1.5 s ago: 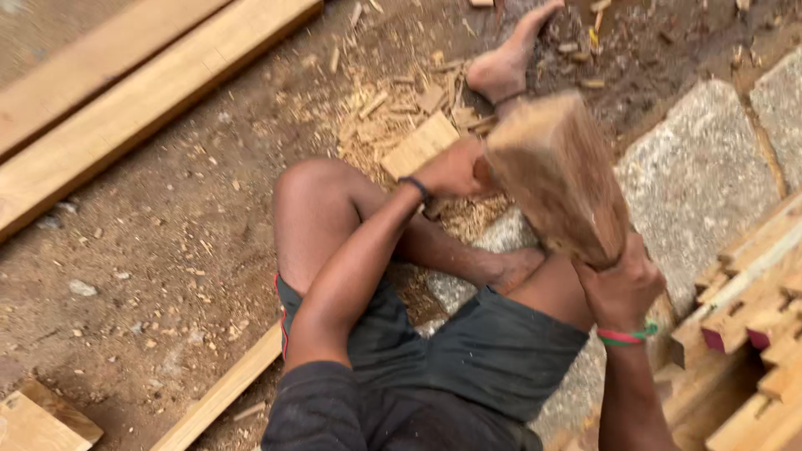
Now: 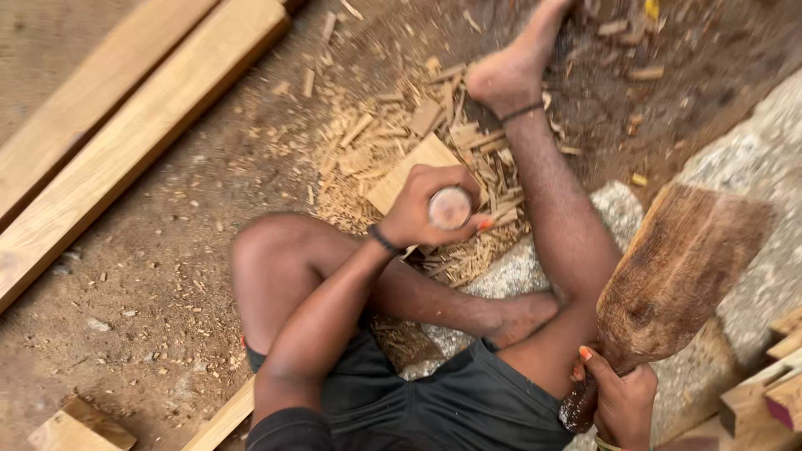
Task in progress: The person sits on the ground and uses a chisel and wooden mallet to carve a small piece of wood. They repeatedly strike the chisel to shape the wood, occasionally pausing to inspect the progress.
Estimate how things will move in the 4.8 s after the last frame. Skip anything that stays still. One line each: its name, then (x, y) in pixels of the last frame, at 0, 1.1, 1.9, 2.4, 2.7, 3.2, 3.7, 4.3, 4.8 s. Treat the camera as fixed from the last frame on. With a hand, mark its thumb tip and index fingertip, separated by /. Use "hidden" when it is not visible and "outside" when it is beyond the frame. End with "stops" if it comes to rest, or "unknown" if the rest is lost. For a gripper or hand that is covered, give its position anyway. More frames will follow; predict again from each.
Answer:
wooden mallet: (664, 291) (668, 275) (643, 243) (568, 233) (641, 280) (610, 274) (660, 296) (650, 321) (729, 362)
chisel with reddish-brown handle and green band: (449, 209) (461, 234) (477, 239) (458, 215) (484, 215) (493, 273) (506, 260) (493, 257) (471, 223)
left hand: (487, 221)/(473, 202) (471, 264)/(466, 233) (486, 268)/(483, 239) (464, 238)/(469, 197) (503, 249)/(500, 211) (524, 308)/(528, 282) (537, 285)/(536, 262) (499, 274)/(503, 246) (477, 251)/(486, 210)
right hand: (585, 351)/(589, 345) (579, 341)/(582, 341) (600, 332)/(662, 310) (581, 325)/(628, 309) (582, 348)/(615, 343) (573, 339)/(605, 326) (578, 347)/(611, 348) (578, 378)/(622, 376) (606, 383)/(651, 400)

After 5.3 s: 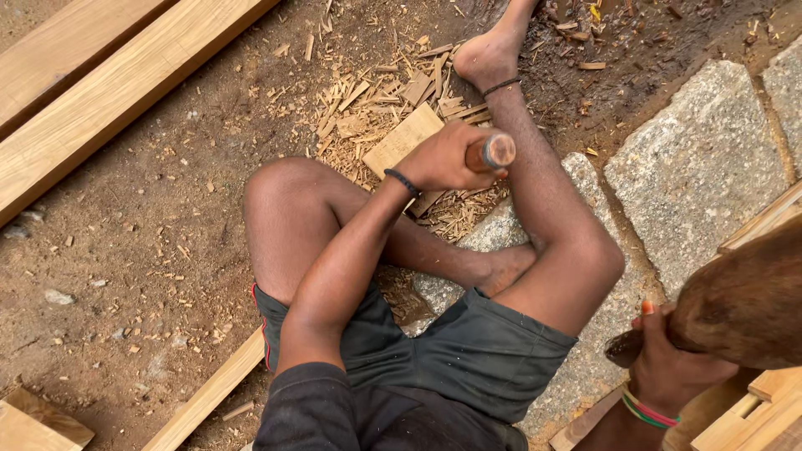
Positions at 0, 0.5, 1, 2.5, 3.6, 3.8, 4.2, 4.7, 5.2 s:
wooden mallet: (739, 307) (617, 201) (646, 244) (695, 252) (695, 252) (695, 252) (695, 252) (645, 271) (649, 269)
chisel with reddish-brown handle and green band: (482, 155) (481, 166) (418, 131) (415, 101) (392, 80) stops
chisel with pale-topped wooden handle: hidden hidden hidden hidden (729, 241) (582, 150) (502, 114) (501, 149) (501, 156)
left hand: (501, 182)/(503, 157) (494, 200)/(499, 174) (467, 146)/(461, 124) (427, 129)/(423, 107) (521, 133)/(536, 93) (553, 160)/(587, 92) (522, 142)/(511, 127) (504, 176)/(517, 143) (505, 184)/(522, 158)
right hand: (649, 302)/(690, 304) (579, 269)/(624, 251) (586, 293)/(621, 289) (572, 323)/(570, 315) (663, 252)/(670, 268) (572, 179)/(583, 181) (524, 189)/(549, 173) (637, 299)/(639, 313) (592, 285)/(607, 302)

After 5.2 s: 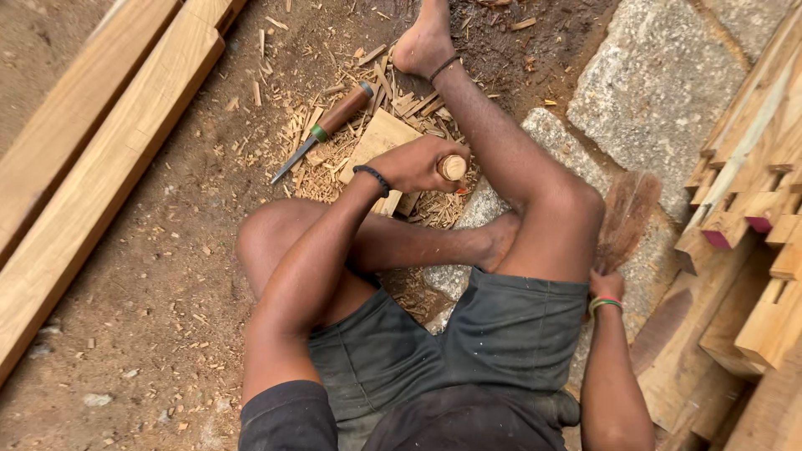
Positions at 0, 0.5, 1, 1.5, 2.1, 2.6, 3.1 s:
wooden mallet: (623, 225) (618, 222) (621, 224) (619, 218) (627, 222) (631, 215) (720, 260)
chisel with pale-topped wooden handle: (449, 168) (460, 171) (465, 151) (468, 145) (470, 147) (473, 138) (475, 158)
left hand: (461, 193)/(469, 163) (462, 197)/(469, 175) (466, 179)/(474, 156) (474, 174)/(481, 152) (473, 171)/(487, 132) (474, 166)/(485, 138) (476, 181)/(482, 157)
right hand: (579, 253)/(599, 264) (562, 249)/(575, 260) (558, 254)/(569, 261) (560, 258)/(569, 263) (574, 256)/(582, 259) (601, 252)/(609, 254) (713, 254)/(727, 239)

